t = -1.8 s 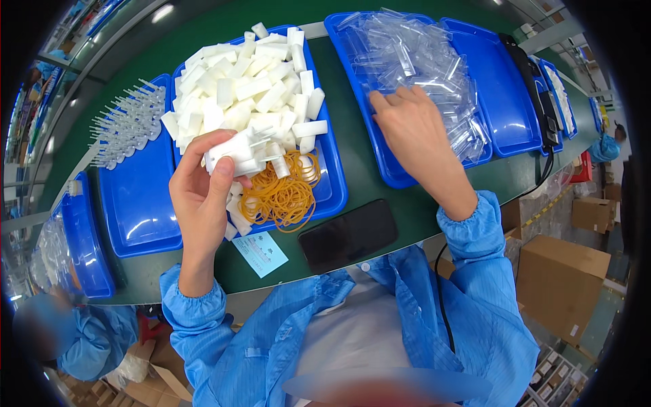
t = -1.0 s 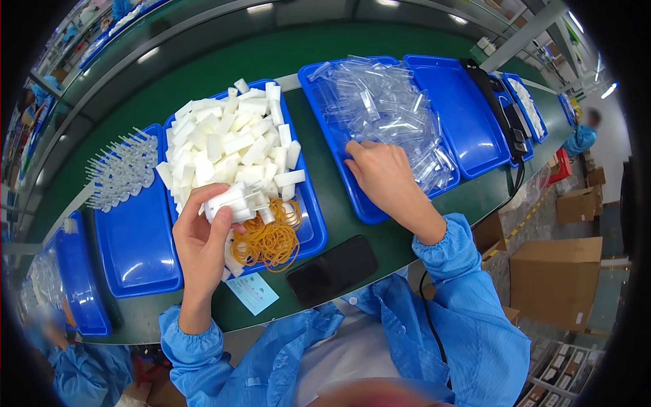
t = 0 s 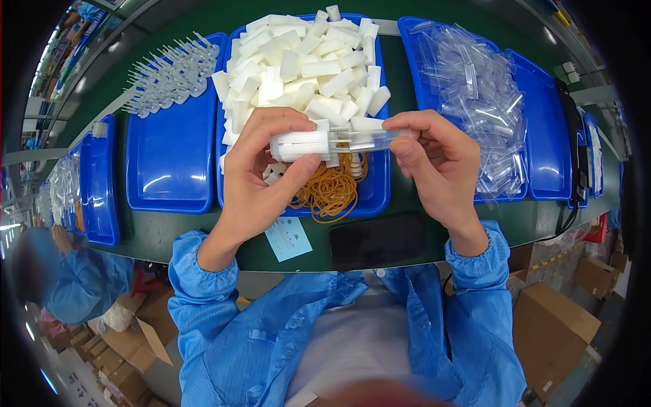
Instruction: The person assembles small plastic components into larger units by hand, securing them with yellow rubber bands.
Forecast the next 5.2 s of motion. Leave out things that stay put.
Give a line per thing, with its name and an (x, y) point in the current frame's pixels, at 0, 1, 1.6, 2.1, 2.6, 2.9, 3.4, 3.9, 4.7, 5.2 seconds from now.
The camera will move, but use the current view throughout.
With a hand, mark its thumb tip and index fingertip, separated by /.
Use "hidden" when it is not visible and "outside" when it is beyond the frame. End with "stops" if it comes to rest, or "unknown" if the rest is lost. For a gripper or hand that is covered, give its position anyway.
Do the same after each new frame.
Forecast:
white foam and plastic pronged assembly: (306, 142) (310, 148) (309, 149) (310, 149) (311, 150) (311, 151) (315, 152) (333, 151) (307, 141) (308, 145)
clear plastic tube: (376, 140) (361, 145) (360, 145) (358, 143) (359, 146) (358, 146) (354, 153) (366, 152) hidden hidden
left hand: (314, 158)/(312, 127) (316, 163)/(313, 133) (321, 163)/(318, 134) (317, 163)/(317, 134) (322, 167)/(323, 139) (321, 168)/(322, 141) (322, 171)/(328, 141) (300, 151)/(317, 116) (284, 137)/(295, 117) (299, 150)/(309, 116)
right hand: (392, 145)/(386, 125) (378, 152)/(370, 132) (373, 158)/(366, 128) (371, 157)/(365, 129) (369, 162)/(363, 134) (369, 163)/(365, 135) (367, 170)/(362, 137) (378, 176)/(376, 140) (459, 125)/(466, 122) (447, 121)/(453, 103)

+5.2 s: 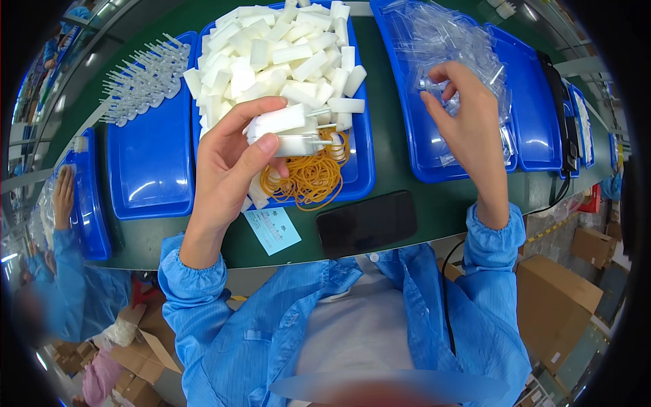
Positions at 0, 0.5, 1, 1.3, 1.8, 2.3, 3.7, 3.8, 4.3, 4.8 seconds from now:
white foam and plastic pronged assembly: (285, 131) (292, 131) (294, 136) (293, 139) (293, 141) (297, 140) (293, 131) (291, 126) (302, 116) (307, 123)
clear plastic tube: (431, 83) (380, 117) (351, 124) (350, 132) (346, 127) (343, 133) hidden hidden hidden hidden
left hand: (275, 137)/(284, 102) (295, 149)/(291, 107) (303, 155)/(304, 115) (304, 157)/(308, 127) (304, 159)/(305, 126) (304, 162)/(311, 128) (267, 128)/(281, 109) (264, 125)/(284, 102) (277, 127)/(291, 93) (290, 133)/(302, 100)
right hand: (429, 96)/(434, 78) (385, 122)/(383, 98) (360, 138)/(350, 113) (359, 145)/(350, 119) (354, 144)/(350, 114) (351, 148)/(343, 122) (447, 84)/(438, 70) (434, 87)/(428, 73) (296, 154)/(330, 89) (306, 156)/(330, 95)

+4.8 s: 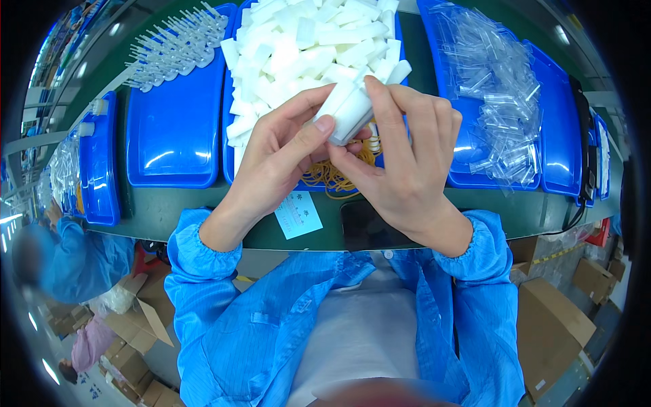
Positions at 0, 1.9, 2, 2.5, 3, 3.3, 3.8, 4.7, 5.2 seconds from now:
white foam and plastic pronged assembly: (346, 109) (331, 118) (332, 121) (330, 123) (332, 126) (334, 125) (340, 117) (347, 133) (346, 132)
clear plastic tube: hidden (394, 120) (392, 124) (387, 121) (384, 126) (382, 127) (401, 117) (383, 137) (382, 137)
left hand: (328, 116)/(340, 86) (340, 139)/(340, 99) (341, 141)/(343, 103) (338, 142)/(340, 109) (341, 147)/(345, 114) (341, 148)/(348, 114) (299, 109)/(323, 84) (341, 152)/(347, 121) (335, 149)/(343, 124)
right hand: (340, 142)/(374, 83) (402, 131)/(391, 110) (404, 136)/(392, 115) (395, 136)/(387, 113) (396, 135)/(381, 115) (389, 139)/(380, 116) (402, 140)/(406, 107) (392, 160)/(394, 126) (391, 159)/(393, 125)

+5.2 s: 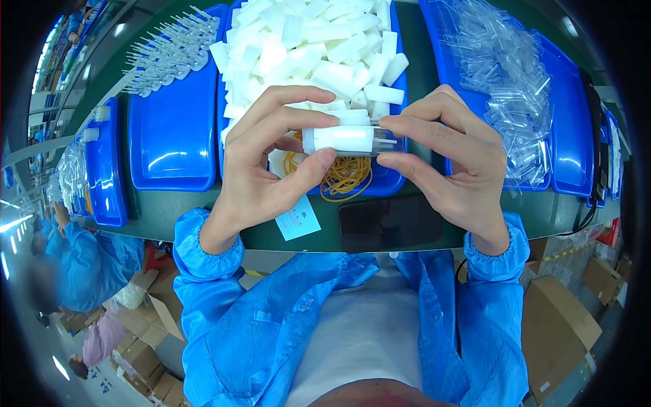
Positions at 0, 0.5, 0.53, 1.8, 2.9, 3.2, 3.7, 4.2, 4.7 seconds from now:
white foam and plastic pronged assembly: (340, 134) (337, 132) (332, 126) (319, 135) (337, 124) (352, 144) (312, 111) (314, 117) (324, 124)
clear plastic tube: (378, 139) (377, 136) (383, 132) (379, 131) (398, 124) (395, 152) hidden hidden hidden
clear plastic tube: hidden hidden hidden hidden hidden hidden hidden (467, 80) (407, 110)
left hand: (329, 152)/(336, 126) (324, 147)/(330, 127) (322, 146)/(328, 127) (331, 153)/(333, 121) (294, 122)/(315, 81) (317, 148)/(343, 107) (288, 110)/(303, 86) (302, 118)/(319, 93) (331, 145)/(331, 102)
right hand: (388, 162)/(389, 127) (395, 157)/(396, 119) (398, 155)/(399, 116) (396, 153)/(399, 117) (401, 147)/(403, 113) (388, 168)/(383, 131) (488, 91)/(489, 81) (474, 90)/(474, 76) (419, 120)/(417, 93)

